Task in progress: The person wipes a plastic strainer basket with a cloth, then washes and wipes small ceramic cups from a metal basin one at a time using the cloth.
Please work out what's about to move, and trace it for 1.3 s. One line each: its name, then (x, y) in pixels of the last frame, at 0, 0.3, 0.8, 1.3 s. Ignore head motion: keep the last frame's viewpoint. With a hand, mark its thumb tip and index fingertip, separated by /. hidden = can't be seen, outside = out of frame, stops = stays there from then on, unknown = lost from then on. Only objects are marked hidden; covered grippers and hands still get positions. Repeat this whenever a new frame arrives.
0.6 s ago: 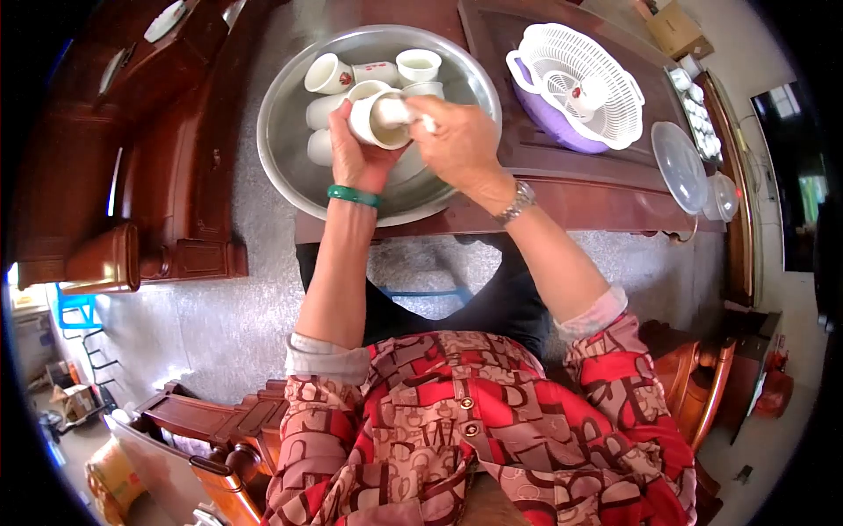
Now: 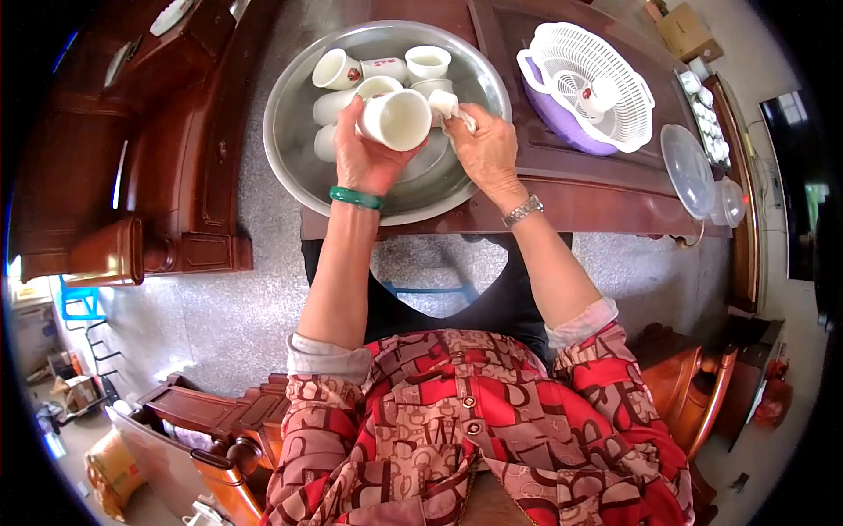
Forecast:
small white ceramic cup: (394, 120) (402, 142) (402, 144) (396, 87)
left hand: (349, 100)/(386, 90) (405, 117)/(399, 117) (421, 138)/(373, 119) (419, 73)/(382, 56)

